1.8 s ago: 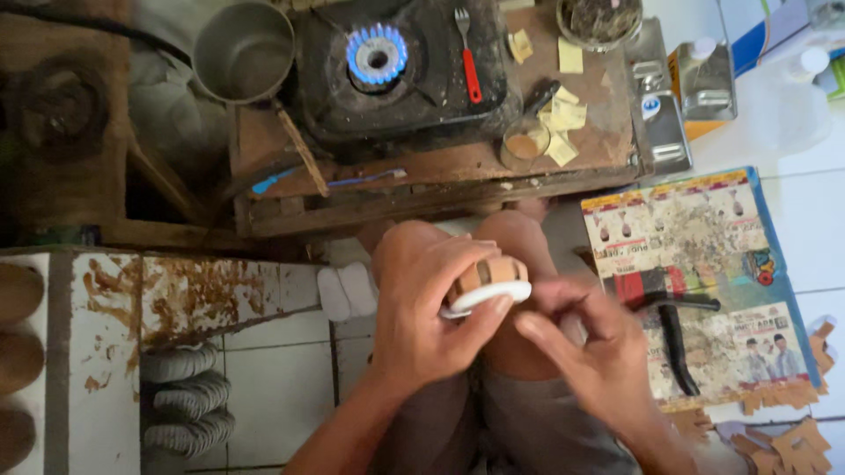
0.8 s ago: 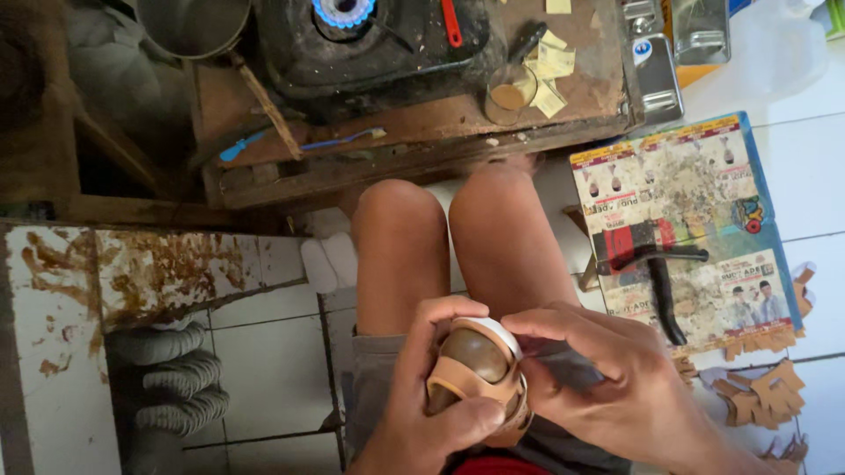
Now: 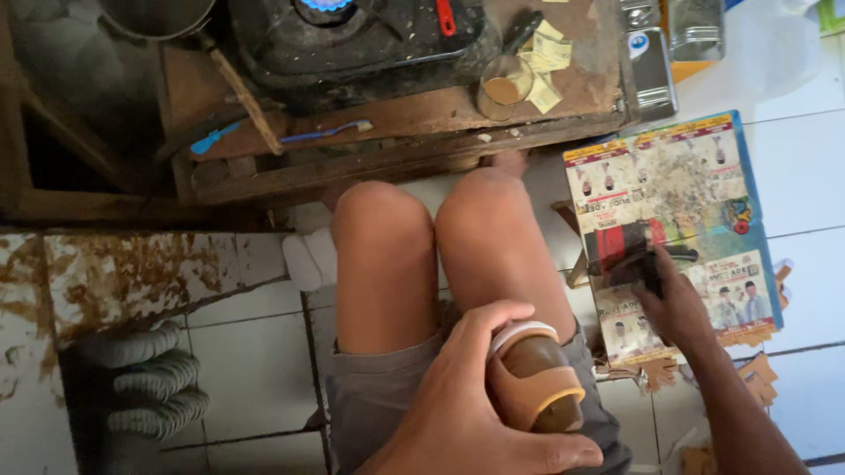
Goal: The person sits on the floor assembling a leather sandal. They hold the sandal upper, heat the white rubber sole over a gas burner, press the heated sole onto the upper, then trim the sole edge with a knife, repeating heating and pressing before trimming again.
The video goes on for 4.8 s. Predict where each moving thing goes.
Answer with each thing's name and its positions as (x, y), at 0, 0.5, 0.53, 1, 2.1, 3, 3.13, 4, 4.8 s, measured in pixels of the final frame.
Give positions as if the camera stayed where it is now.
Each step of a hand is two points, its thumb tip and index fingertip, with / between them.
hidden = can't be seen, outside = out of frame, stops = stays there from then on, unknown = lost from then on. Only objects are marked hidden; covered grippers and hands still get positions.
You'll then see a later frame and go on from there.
tan sandal with white sole: (535, 379) (468, 344) (466, 344) (464, 341) (462, 338) (497, 377) (497, 365) (490, 364) (482, 356)
black cobbler's hammer: (651, 270) (617, 309) (606, 305) (611, 304) (634, 389) (638, 327) (625, 293) (645, 313) (652, 405)
left hand: (580, 458)/(528, 316) (442, 328)/(464, 274) (441, 329)/(465, 274) (447, 335)/(475, 293) (409, 296)/(435, 261) (522, 432)/(509, 368) (524, 409)/(506, 352) (504, 361)/(494, 329) (477, 323)/(486, 309)
right hand: (636, 285)/(655, 240) (596, 292)/(550, 277) (580, 289)/(534, 278) (560, 340)/(534, 324) (593, 402)/(546, 369) (617, 340)/(553, 336) (607, 325)/(551, 329) (587, 349)/(553, 326) (586, 422)/(553, 391)

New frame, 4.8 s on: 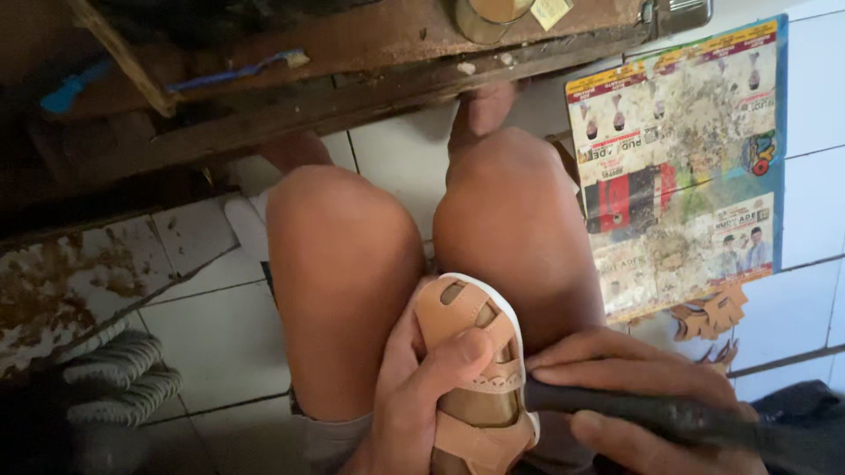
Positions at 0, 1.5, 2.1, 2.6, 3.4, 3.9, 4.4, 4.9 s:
tan sandal with white sole: (475, 373) (462, 363) (469, 351) (472, 341) (500, 348) (504, 346) (517, 354) (397, 339)
black cobbler's hammer: (680, 420) (662, 396) (673, 355) (682, 355) (713, 301) (712, 303) (724, 296) (706, 348)
left hand: (467, 337)/(476, 304) (467, 336)/(461, 291) (476, 348)/(467, 297) (511, 367)/(481, 315) (537, 391)/(497, 318) (531, 395)/(499, 323) (532, 388)/(508, 319) (427, 457)/(260, 170)
right hand: (594, 424)/(554, 384) (574, 410)/(546, 365) (584, 364)/(545, 328) (592, 369)/(558, 325) (625, 343)/(567, 304) (625, 350)/(567, 310) (590, 357)/(554, 332) (710, 359)/(600, 280)

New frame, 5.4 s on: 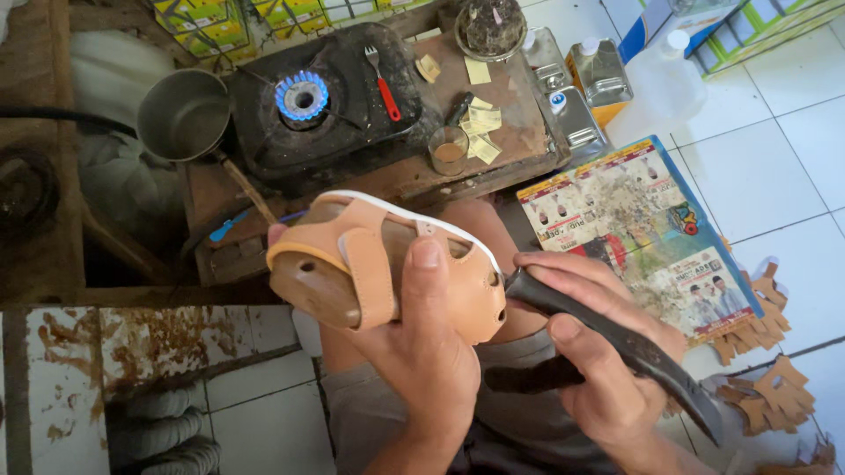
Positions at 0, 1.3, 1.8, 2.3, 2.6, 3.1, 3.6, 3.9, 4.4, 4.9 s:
tan sandal with white sole: (385, 268) (411, 292) (409, 318) (418, 326) (422, 335) (423, 350) (424, 339) (431, 348) (436, 352) (435, 357)
black cobbler's hammer: (614, 343) (557, 320) (549, 329) (544, 312) (542, 309) (539, 306) (531, 306) (540, 321) (545, 316) (569, 356)
left hand: (416, 253)/(301, 228) (421, 269)/(354, 247) (436, 321)/(393, 285) (459, 344)/(382, 292) (464, 358)/(386, 301) (418, 346)/(413, 294) (427, 343)/(436, 307) (440, 355)/(446, 316) (454, 356)/(465, 322) (427, 361)/(447, 325)
right hand: (568, 324)/(543, 273) (535, 322)/(502, 305) (523, 352)/(499, 339) (530, 368)/(508, 354) (530, 358)/(511, 346) (535, 362)/(501, 355) (516, 368)/(497, 354) (529, 380)/(512, 362) (540, 379)/(518, 362) (550, 415)/(524, 392)

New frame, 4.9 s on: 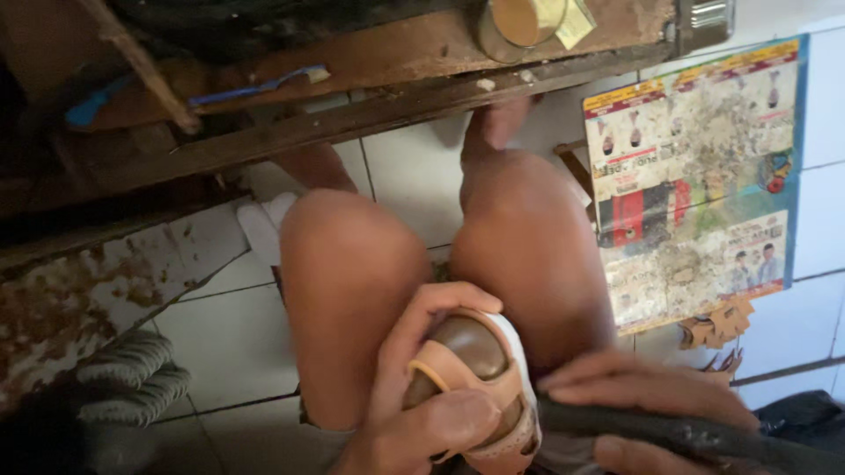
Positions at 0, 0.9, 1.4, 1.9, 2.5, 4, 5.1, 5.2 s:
tan sandal with white sole: (473, 385) (503, 388) (585, 401) (581, 443) outside (529, 454) (447, 416) (471, 440)
black cobbler's hammer: (687, 435) (714, 333) (653, 214) (664, 257) stops
left hand: (469, 411)/(484, 318) (550, 473)/(517, 308) outside/(581, 310) outside/(615, 371) outside outside/(522, 357) (470, 470)/(386, 365) outside/(413, 407)
right hand: (599, 443)/(564, 398) (635, 334)/(597, 304) (625, 232)/(651, 191) (580, 474)/(641, 410) outside/(563, 419) (573, 448)/(530, 384) (530, 451)/(480, 334) outside/(485, 350)

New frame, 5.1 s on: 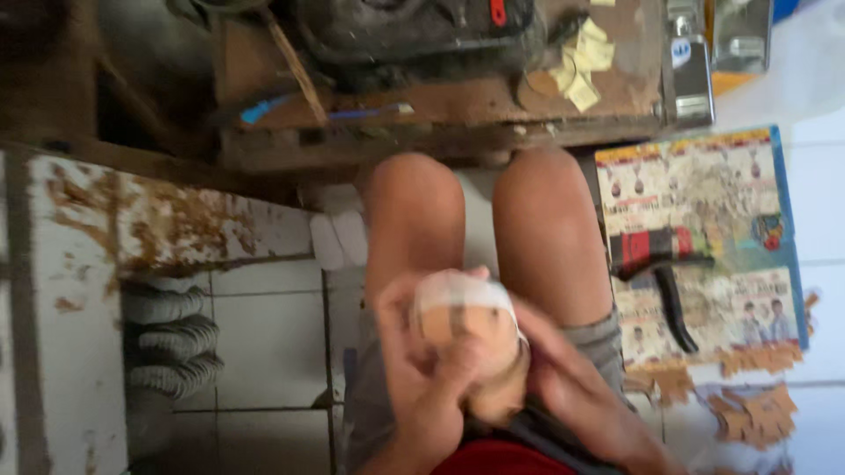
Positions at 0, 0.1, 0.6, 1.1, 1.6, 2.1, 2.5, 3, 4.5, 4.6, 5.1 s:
tan sandal with white sole: (471, 340) (489, 359) (534, 378) (535, 376) (541, 376) (555, 370) (544, 378) (547, 397) (743, 267) (746, 248) (613, 231)
left hand: (487, 353)/(434, 279) (511, 364)/(451, 305) (572, 407)/(500, 337) (553, 369)/(517, 331) (563, 379)/(519, 328) (495, 334)/(554, 286) (502, 359)/(528, 301) (541, 412)/(527, 339) (673, 313)/(672, 286) (672, 266)/(665, 247) (640, 250)/(629, 184)
right hand: (536, 382)/(502, 307) (546, 441)/(506, 320) (527, 444)/(518, 336) (534, 448)/(521, 346) (533, 448)/(518, 351) (543, 450)/(525, 354) (551, 449)/(539, 345) (573, 472)/(562, 343) (763, 300)/(721, 278) (739, 296)/(714, 267) (652, 233)/(672, 153)

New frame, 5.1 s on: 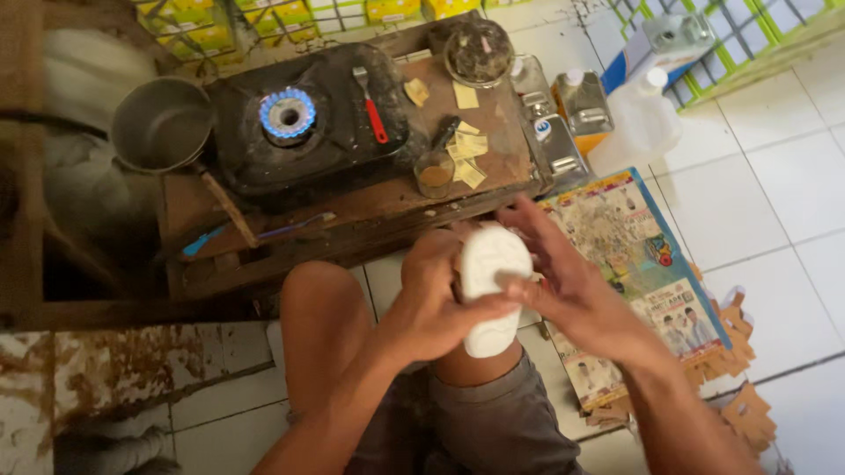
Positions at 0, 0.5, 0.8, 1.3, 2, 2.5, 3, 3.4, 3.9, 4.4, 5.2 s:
tan sandal with white sole: (494, 290) (349, 412) outside outside outside outside hidden hidden hidden hidden hidden
tan sandal upper on last: hidden hidden outside outside (264, 386) (405, 219) (444, 134) (227, 68) (318, 113) (374, 109) (373, 109)
white rubber sole: (276, 343) (276, 343) (276, 343) (276, 343) (276, 343) (276, 343) (288, 344) (293, 353) (255, 132) (272, 96) (277, 79)
left hand: (510, 303)/(491, 252) (277, 436)/(368, 332) outside/(92, 463) outside outside outside (332, 330)/(300, 326) (308, 355)/(299, 348) (262, 181)/(230, 147) (282, 119)/(237, 82) (289, 110)/(247, 70)
right hand: (522, 286)/(524, 219) (375, 341)/(331, 303) (226, 416)/(188, 409) outside (188, 453)/(166, 415) (412, 182)/(388, 189) (432, 117)/(426, 120) (216, 64)/(236, 42) (292, 106)/(320, 93) (370, 83)/(377, 88) (371, 73)/(363, 84)

